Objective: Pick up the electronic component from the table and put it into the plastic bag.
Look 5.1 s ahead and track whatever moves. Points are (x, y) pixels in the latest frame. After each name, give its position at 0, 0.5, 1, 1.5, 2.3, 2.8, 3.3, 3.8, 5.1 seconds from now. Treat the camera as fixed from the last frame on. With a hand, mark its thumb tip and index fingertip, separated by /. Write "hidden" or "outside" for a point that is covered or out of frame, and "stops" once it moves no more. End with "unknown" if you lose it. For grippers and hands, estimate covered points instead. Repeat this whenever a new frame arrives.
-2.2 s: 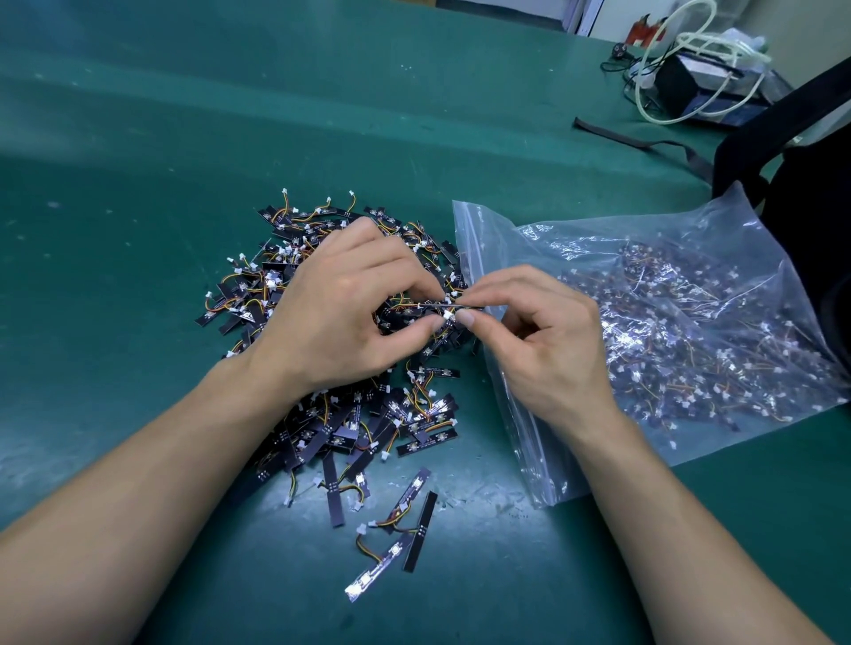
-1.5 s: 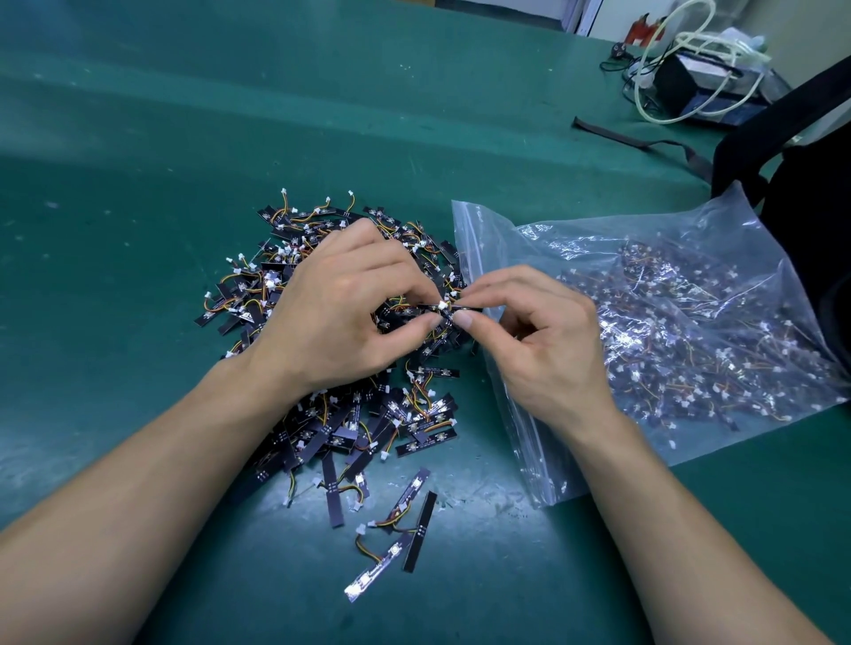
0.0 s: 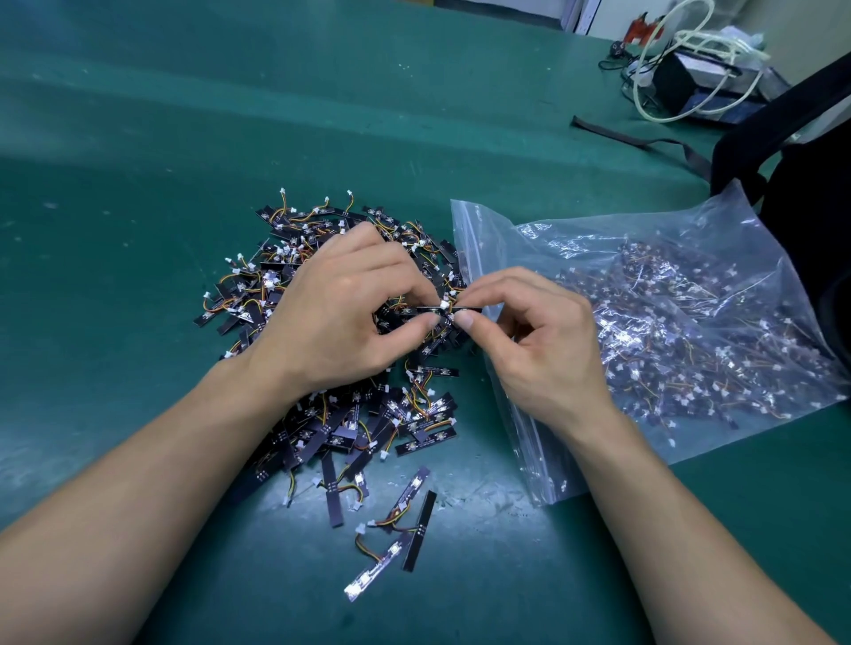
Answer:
clear plastic zip bag: (646, 339) (646, 339) (646, 339) (646, 339) (646, 339) (660, 339) (686, 339) (671, 340) (646, 337)
black circuit strip with wired connector: (445, 310) (445, 308) (445, 308) (445, 306) (429, 298) (427, 305) hidden hidden hidden
left hand: (435, 310)/(427, 304) (434, 310)/(427, 301) (432, 304)/(424, 304) (430, 300)/(421, 304) (415, 294)/(403, 304) (420, 301)/(403, 312) (517, 317)/(507, 334) (510, 302)/(474, 323) (443, 372)/(432, 336)
right hand: (460, 313)/(463, 312) (461, 312)/(463, 309) (458, 311)/(461, 310) (459, 312)/(460, 307) (469, 317)/(496, 294) (524, 286)/(518, 270) (555, 262)/(561, 238) (526, 276)/(530, 254) (452, 334)/(455, 332)

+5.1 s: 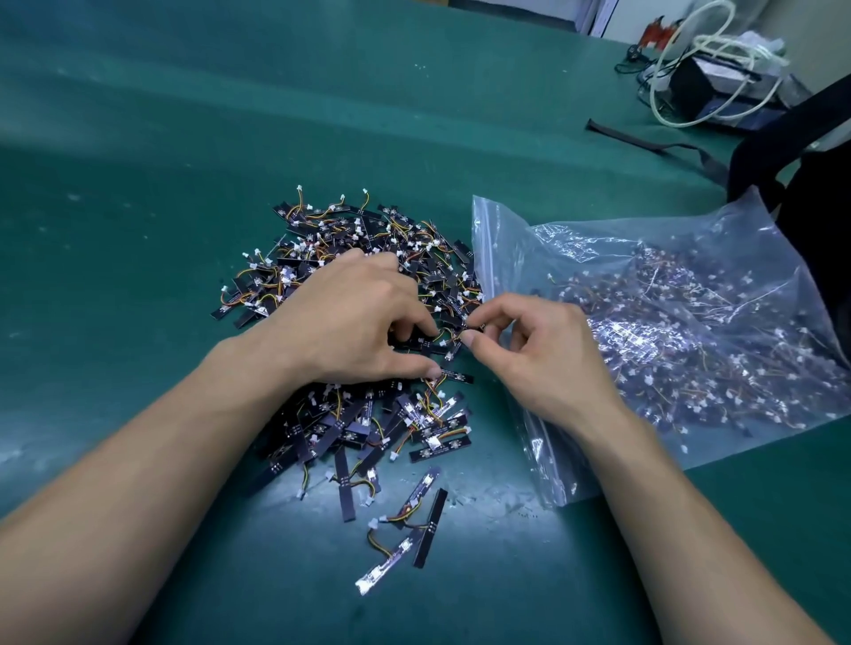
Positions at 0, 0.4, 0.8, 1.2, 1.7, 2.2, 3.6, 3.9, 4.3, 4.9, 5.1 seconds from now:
black circuit strip with wired connector: hidden hidden (434, 316) (451, 296) (466, 294) (464, 302) stops
left hand: (457, 371)/(446, 335) (448, 375)/(436, 339) (428, 303)/(416, 310) (437, 279)/(424, 283) (442, 289)/(427, 301) (451, 299)/(444, 281) (441, 293)/(434, 300) (447, 302)/(441, 297) (443, 293)/(432, 302) (444, 295)/(434, 301) (448, 305)/(442, 297)
right hand: (465, 334)/(469, 332) (464, 334)/(469, 333) (467, 334)/(469, 334) (464, 322)/(466, 304) (479, 301)/(476, 302) (476, 311)/(471, 313) (466, 318)/(466, 304) (474, 311)/(475, 316) (466, 315)/(469, 309) (471, 314)/(471, 312) (473, 312)/(473, 315)

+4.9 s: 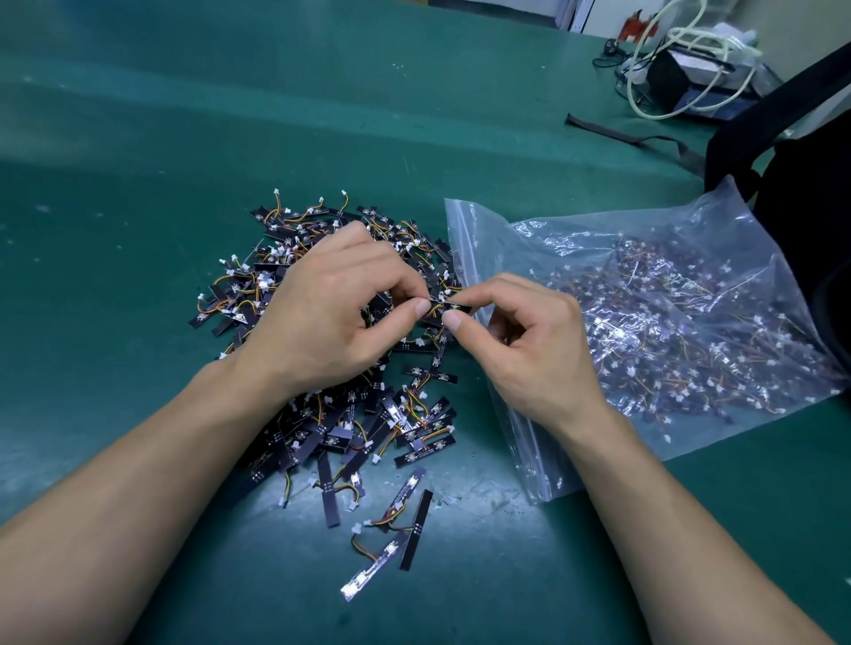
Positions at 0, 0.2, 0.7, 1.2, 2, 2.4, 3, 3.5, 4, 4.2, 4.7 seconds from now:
clear plastic zip bag: (642, 335) (642, 335) (642, 335) (642, 335) (642, 335) (642, 335) (642, 335) (642, 335) (657, 332) (664, 329) (656, 335)
black circuit strip with wired connector: (439, 303) (440, 306) (439, 306) (437, 306) (438, 306) (438, 306) (438, 307) (429, 300) (484, 301) hidden hidden
left hand: (422, 294)/(412, 301) (426, 304)/(420, 296) (425, 303)/(418, 300) (421, 299)/(412, 303) (424, 301)/(415, 304) (425, 302)/(416, 303) (424, 305)/(416, 304) (416, 296)/(399, 304) (473, 290)/(460, 298) (523, 311)/(503, 326) (488, 294)/(457, 306)
right hand: (450, 312)/(450, 310) (452, 310)/(452, 314) (454, 308)/(454, 314) (451, 311)/(453, 315) (452, 308)/(454, 314) (452, 308)/(455, 314) (450, 311)/(452, 314) (467, 326)/(485, 282) (539, 283)/(529, 254) (562, 272)/(553, 240) (527, 283)/(516, 257)

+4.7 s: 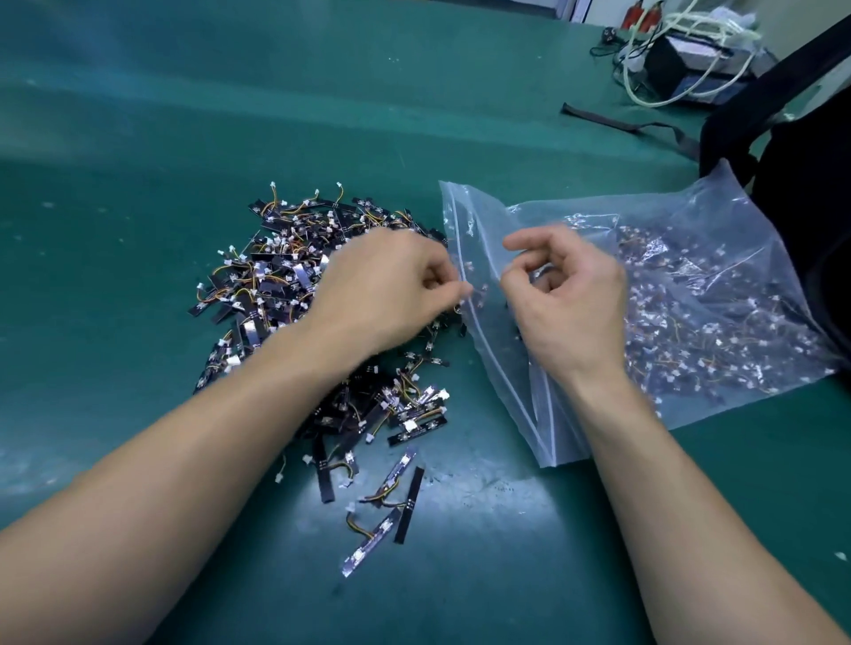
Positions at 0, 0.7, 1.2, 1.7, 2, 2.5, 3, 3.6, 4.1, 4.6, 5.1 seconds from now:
black circuit strip with wired connector: hidden hidden (379, 253) (437, 283) (434, 293) (433, 286) stops
left hand: (478, 278)/(447, 290) (374, 291)/(381, 267) (372, 247)/(371, 247) (423, 277)/(435, 273) (424, 288)/(424, 285) (417, 274)/(414, 278) (413, 278)/(412, 283) stops
right hand: (515, 267)/(504, 241) (465, 303)/(469, 299) (461, 300)/(469, 297) (433, 300)/(432, 276) (435, 304)/(432, 301) (442, 297)/(444, 301) (441, 294)/(440, 297) (445, 291)/(445, 295) (441, 294)/(441, 296) (441, 291)/(441, 291) (440, 290)/(440, 285)

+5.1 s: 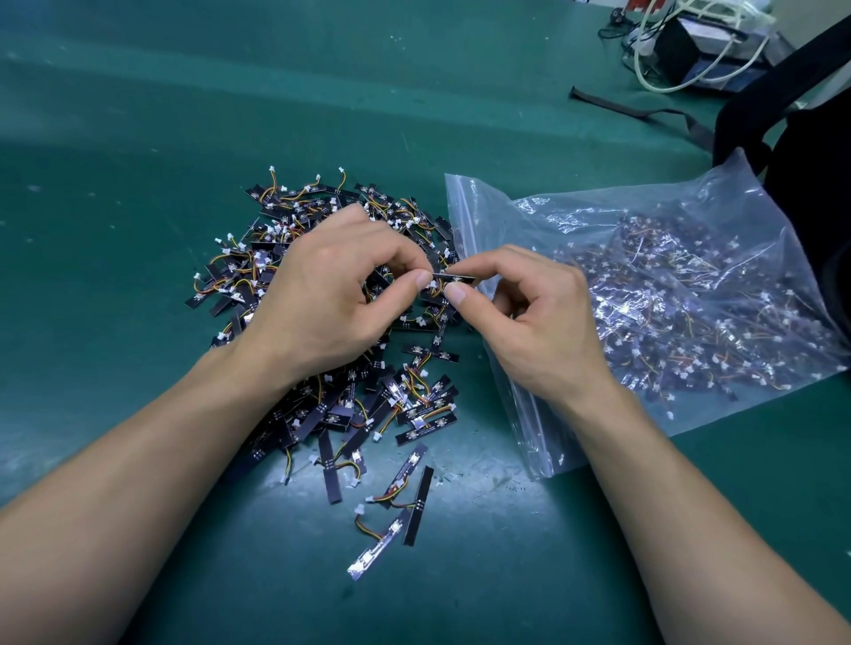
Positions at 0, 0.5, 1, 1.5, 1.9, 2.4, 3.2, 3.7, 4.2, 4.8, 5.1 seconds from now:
clear plastic zip bag: (645, 307) (645, 307) (645, 307) (645, 307) (645, 307) (645, 307) (677, 304) (673, 305) (643, 308) stops
black circuit strip with wired connector: (444, 277) (441, 280) (443, 284) (440, 282) (442, 282) (437, 276) (518, 285) hidden hidden hidden hidden
black circuit strip with wired connector: hidden hidden hidden hidden hidden hidden hidden hidden hidden (394, 259) (439, 280)
left hand: (422, 267)/(418, 275) (423, 273)/(419, 279) (427, 279)/(423, 281) (425, 279)/(424, 276) (424, 278)/(420, 282) (418, 271)/(408, 283) (507, 274)/(490, 293) (536, 288)/(502, 306) (393, 271)/(387, 259) (388, 254)/(380, 256) (416, 264)/(407, 262)
right hand: (451, 283)/(452, 277) (453, 283)/(453, 281) (454, 287)/(455, 291) (455, 286)/(457, 290) (453, 287)/(453, 288) (479, 276)/(490, 249) (555, 244)/(553, 215) (554, 244)/(543, 217) (482, 290)/(478, 279) (475, 272)/(467, 275) (458, 273)/(460, 312)

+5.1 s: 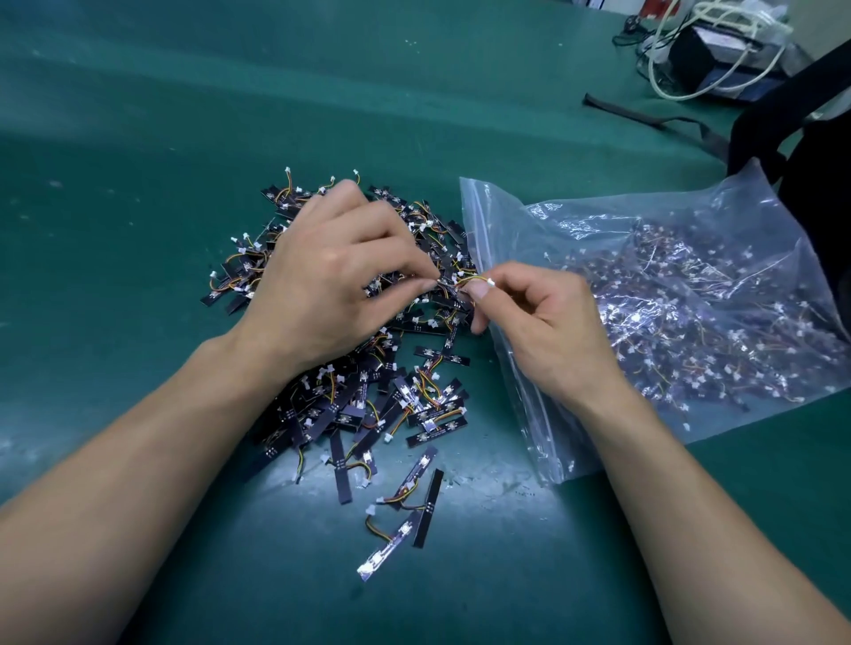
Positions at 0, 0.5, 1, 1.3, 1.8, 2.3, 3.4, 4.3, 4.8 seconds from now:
left hand: (431, 267)/(422, 265) (437, 288)/(434, 269) (439, 288)/(429, 284) (435, 282)/(422, 288) (440, 286)/(427, 287) (440, 286)/(433, 279) (438, 283)/(428, 286) stops
right hand: (473, 277)/(473, 315) (468, 291)/(465, 296) (470, 289)/(467, 294) (466, 290)/(463, 280) (468, 288)/(468, 296) (467, 289)/(467, 297) stops

